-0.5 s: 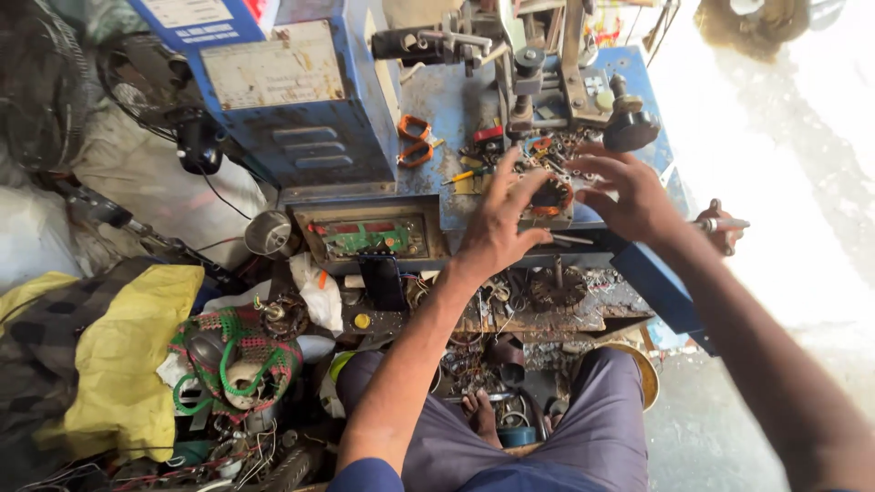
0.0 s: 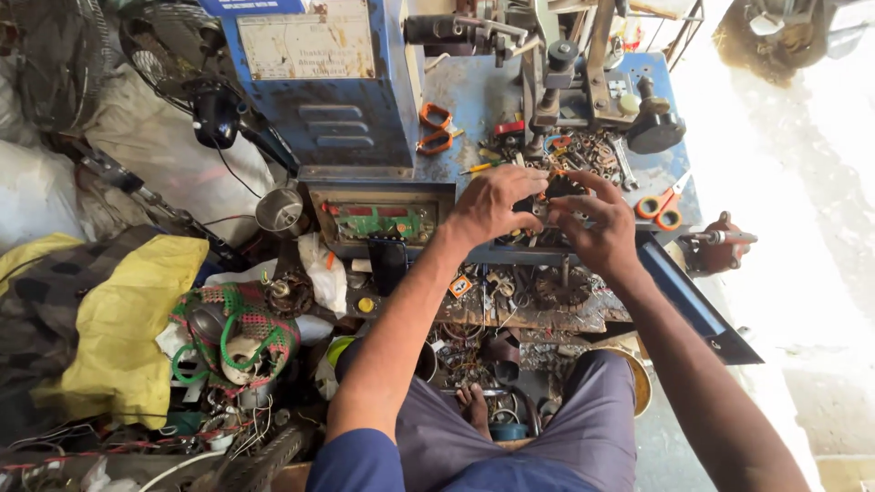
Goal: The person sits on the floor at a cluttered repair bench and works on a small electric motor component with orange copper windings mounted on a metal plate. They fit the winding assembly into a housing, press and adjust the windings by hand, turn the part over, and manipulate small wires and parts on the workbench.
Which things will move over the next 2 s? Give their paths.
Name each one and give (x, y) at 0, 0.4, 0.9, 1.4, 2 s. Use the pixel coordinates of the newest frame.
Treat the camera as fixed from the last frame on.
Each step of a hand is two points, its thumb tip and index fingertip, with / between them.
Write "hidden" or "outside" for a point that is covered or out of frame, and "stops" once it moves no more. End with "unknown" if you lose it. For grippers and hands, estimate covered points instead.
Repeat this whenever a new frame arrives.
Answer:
left hand: (540, 232)/(546, 186) (535, 225)/(528, 220) (523, 257)/(512, 239) (533, 183)/(531, 169) (530, 195)/(529, 202)
right hand: (554, 221)/(554, 205) (552, 222)/(556, 197) (534, 233)/(557, 169) (539, 234)/(572, 164) (541, 240)/(572, 167)

